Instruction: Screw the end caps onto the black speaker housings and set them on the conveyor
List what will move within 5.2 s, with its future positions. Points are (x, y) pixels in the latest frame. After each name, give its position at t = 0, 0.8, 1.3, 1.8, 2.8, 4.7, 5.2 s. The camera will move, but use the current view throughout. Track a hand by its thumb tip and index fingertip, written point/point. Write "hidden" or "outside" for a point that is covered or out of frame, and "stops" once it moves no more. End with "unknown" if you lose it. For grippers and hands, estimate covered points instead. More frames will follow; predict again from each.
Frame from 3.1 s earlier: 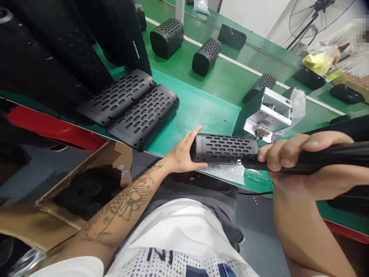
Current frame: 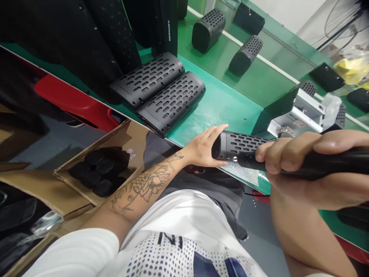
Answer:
black electric screwdriver: hidden (268, 160) (288, 169) outside outside hidden hidden
black slotted speaker housing: (245, 149) (241, 149) (244, 151) (248, 169) (243, 148) (250, 149) (254, 150)
left hand: (225, 165)/(229, 125) (228, 168)/(231, 127) (227, 167)/(230, 126) (232, 204)/(250, 208) (233, 159)/(249, 132) (263, 166)/(265, 162) (264, 171)/(263, 174)

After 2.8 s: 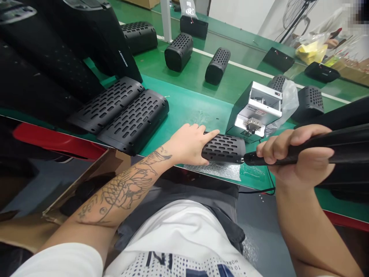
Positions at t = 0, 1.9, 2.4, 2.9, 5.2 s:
black slotted speaker housing: (214, 148) (206, 150) (200, 152) (209, 150) (209, 152)
left hand: (207, 162)/(217, 132) (218, 165)/(224, 160) (208, 171)/(213, 173) (194, 169)/(192, 129) (198, 174)/(193, 134)

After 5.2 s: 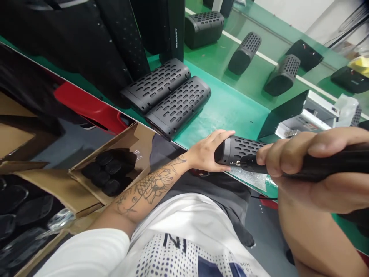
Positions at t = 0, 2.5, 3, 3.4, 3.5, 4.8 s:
black electric screwdriver: hidden hidden hidden hidden (309, 169) (329, 165)
black slotted speaker housing: (248, 154) (287, 73) stops
black slotted speaker housing: (283, 75) (308, 75) (367, 31) (189, 61) (177, 70) (160, 67)
black slotted speaker housing: (244, 52) (244, 52) (244, 52) (244, 52) (244, 52) (304, 25)
left hand: (231, 173)/(235, 132) (312, 88)/(297, 69) (348, 45)/(324, 36) (170, 83)/(166, 25) (161, 89)/(153, 35) (289, 38)/(272, 41)

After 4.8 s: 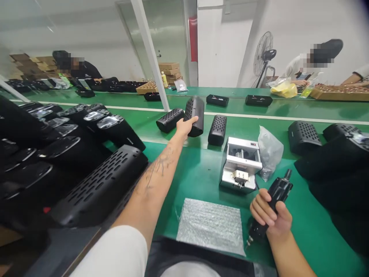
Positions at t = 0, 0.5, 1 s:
black electric screwdriver: (271, 206) (322, 176) (266, 170)
black slotted speaker housing: (194, 116) (214, 231) (212, 225)
left hand: (197, 118)/(192, 119) (184, 258)/(199, 207) (188, 258)/(191, 200)
right hand: (279, 204)/(266, 204) (317, 167)/(299, 163) (247, 168)/(250, 172)

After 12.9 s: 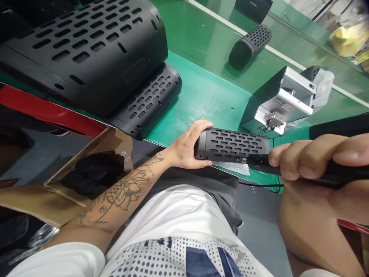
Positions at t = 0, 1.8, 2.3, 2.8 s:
black electric screwdriver: hidden hidden (256, 163) (250, 157)
black slotted speaker housing: (232, 147) (232, 147) (225, 146) (222, 146)

